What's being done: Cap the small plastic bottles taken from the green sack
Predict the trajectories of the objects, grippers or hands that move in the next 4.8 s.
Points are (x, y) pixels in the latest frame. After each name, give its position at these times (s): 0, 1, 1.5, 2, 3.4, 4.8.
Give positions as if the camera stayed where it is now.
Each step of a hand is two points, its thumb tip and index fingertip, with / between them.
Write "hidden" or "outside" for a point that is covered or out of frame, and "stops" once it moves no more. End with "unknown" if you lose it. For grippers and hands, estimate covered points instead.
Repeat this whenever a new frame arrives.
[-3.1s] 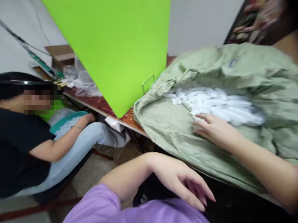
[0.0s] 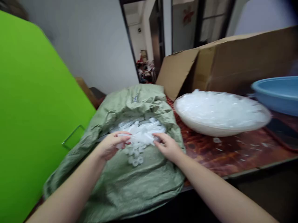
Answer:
small translucent plastic bottle: hidden (148, 213) outside outside outside outside
small translucent plastic bottle: (122, 142) outside outside outside outside outside
small translucent plastic bottle: hidden (134, 206) outside outside outside hidden
small clear bottle cap: hidden (158, 199) outside outside outside outside
left hand: (131, 138)/(131, 135) outside outside outside outside outside
right hand: (154, 143)/(151, 135) (164, 209)/(154, 197) outside outside (181, 215)/outside outside

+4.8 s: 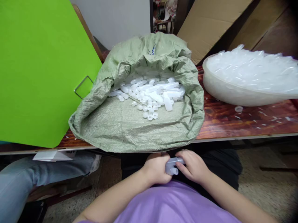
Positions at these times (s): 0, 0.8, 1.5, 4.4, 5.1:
small translucent plastic bottle: (172, 170) (169, 170) hidden (172, 162) hidden
left hand: (171, 171)/(168, 167) (165, 169)/(165, 165) unknown
right hand: (177, 161)/(177, 158) (172, 155)/(178, 167) (173, 104)/(170, 99) (173, 168)/(172, 161) (173, 161)/(176, 168)

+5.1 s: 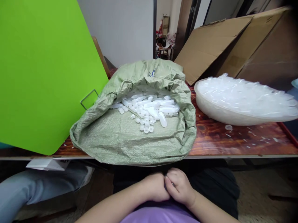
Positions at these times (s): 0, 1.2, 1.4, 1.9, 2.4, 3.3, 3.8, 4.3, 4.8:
small translucent plastic bottle: hidden (159, 181) (161, 185) (168, 181) (165, 184) stops
small clear bottle cap: hidden (165, 134) (182, 146) (183, 151) (183, 168) (176, 186) (175, 181) (174, 185) (171, 185)
left hand: (169, 193)/(170, 195) (164, 184)/(169, 181) (165, 175)/(173, 181) (170, 174)/(172, 186) (166, 174)/(172, 179) (172, 190)/(173, 185) (171, 195)/(169, 183) (169, 191)/(167, 185) (164, 187)/(162, 185)
right hand: (167, 178)/(170, 187) (162, 139)/(160, 132) (178, 151)/(176, 142) (179, 154)/(178, 146) (180, 172)/(176, 160) (180, 190)/(173, 183) (176, 183)/(176, 189) (174, 182)/(173, 187) (169, 173)/(175, 193)

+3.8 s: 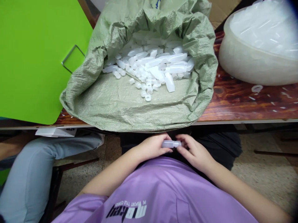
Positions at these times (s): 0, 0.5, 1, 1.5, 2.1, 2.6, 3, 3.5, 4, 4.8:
small translucent plastic bottle: (168, 144) (167, 146) (167, 146) (167, 149) (168, 135) hidden hidden hidden hidden hidden
small translucent plastic bottle: (169, 82) (169, 82) (169, 82) (169, 82) (169, 82) (169, 82) (169, 82) (173, 84) (174, 110) (170, 140)
small clear bottle cap: (177, 144) (175, 147) (172, 147) (174, 150) hidden hidden hidden hidden hidden hidden
small clear bottle cap: (148, 98) (148, 98) (148, 98) (148, 98) (148, 98) (148, 98) (166, 96) (194, 93) (200, 110) (183, 142)
left hand: (172, 154)/(171, 145) (170, 151)/(169, 146) (165, 148)/(164, 146) (169, 153)/(163, 151) (170, 142)/(169, 132) (168, 164)/(172, 147) (142, 74)/(143, 73) (171, 80)/(171, 81) (184, 113)/(167, 107) (176, 125)/(169, 141)
right hand: (178, 145)/(177, 149) (176, 144)/(174, 148) (171, 137)/(175, 152) (170, 152)/(173, 149) (173, 134)/(175, 135) (151, 101)/(155, 97) (154, 97)/(154, 94) (190, 93)/(190, 86) (194, 117)/(196, 102) (194, 152)/(181, 151)

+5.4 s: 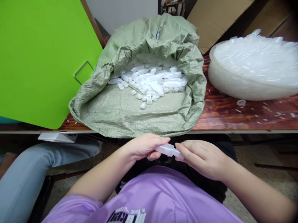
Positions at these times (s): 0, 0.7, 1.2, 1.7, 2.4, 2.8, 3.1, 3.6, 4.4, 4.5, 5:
small translucent plastic bottle: (165, 149) (167, 144) (164, 147) (159, 153) hidden hidden hidden hidden hidden hidden hidden
small translucent plastic bottle: hidden hidden hidden hidden hidden hidden hidden (176, 105) (174, 149) (173, 149) (170, 153)
small translucent plastic bottle: hidden hidden hidden hidden hidden hidden hidden (162, 105) (160, 140) (159, 140) (161, 147)
small clear bottle cap: (178, 154) (181, 145) (178, 150) (170, 154) hidden hidden hidden hidden hidden hidden hidden
small clear bottle cap: hidden hidden hidden hidden hidden (173, 115) (174, 116) (193, 104) (195, 142) (189, 144) (181, 155)
left hand: (171, 139)/(165, 154) (170, 140)/(166, 148) (166, 141)/(164, 151) (162, 145)/(159, 155) (143, 114)/(151, 113) (152, 84)/(161, 87) (159, 88)/(163, 88) (174, 115)/(171, 106) (172, 148)/(175, 158) (172, 147)/(175, 158) (173, 159)/(171, 152)
right hand: (182, 156)/(173, 149) (178, 149)/(174, 144) (175, 152)/(177, 150) (165, 144)/(171, 144) (150, 110)/(147, 107) (171, 118)/(169, 113) (172, 118)/(170, 114) (191, 110)/(192, 99) (193, 148)/(189, 139) (191, 151)/(186, 140) (180, 145)/(180, 157)

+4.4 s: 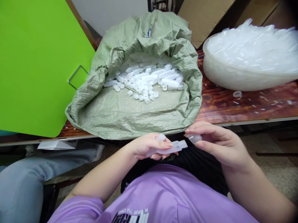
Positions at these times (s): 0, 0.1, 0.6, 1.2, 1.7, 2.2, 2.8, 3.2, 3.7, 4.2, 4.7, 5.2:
small translucent plastic bottle: (174, 147) (173, 147) (171, 151) (168, 148) (167, 153) hidden hidden hidden hidden hidden hidden hidden
small translucent plastic bottle: (159, 139) (159, 139) (161, 146) (159, 145) (159, 149) (162, 142) (155, 151) (161, 150) (161, 155) (164, 151) (160, 157) (165, 152)
small clear bottle cap: (195, 139) (189, 141) (182, 152) (176, 149) (173, 153) hidden hidden hidden hidden hidden hidden hidden
small clear bottle cap: hidden hidden hidden hidden hidden hidden hidden (171, 143) (172, 156) (173, 149) (173, 150) (173, 152)
left hand: (172, 147)/(177, 156) (172, 146)/(176, 156) (175, 157)/(172, 150) (170, 157)/(168, 148) (172, 160)/(167, 156) (169, 147)/(164, 142) (163, 159)/(160, 152) (170, 158)/(167, 155) (164, 165)/(163, 163) (169, 157)/(165, 158) (166, 173)/(157, 166) (163, 157)/(162, 156)
right hand: (192, 144)/(188, 135) (191, 147)/(186, 137) (180, 143)/(181, 154) (176, 151)/(176, 154) (170, 145)/(177, 155) (170, 124)/(170, 125) (157, 102)/(159, 100) (167, 152)/(167, 142) (171, 160)/(163, 151) (172, 154)/(167, 150) (176, 164)/(160, 159) (172, 146)/(170, 160)

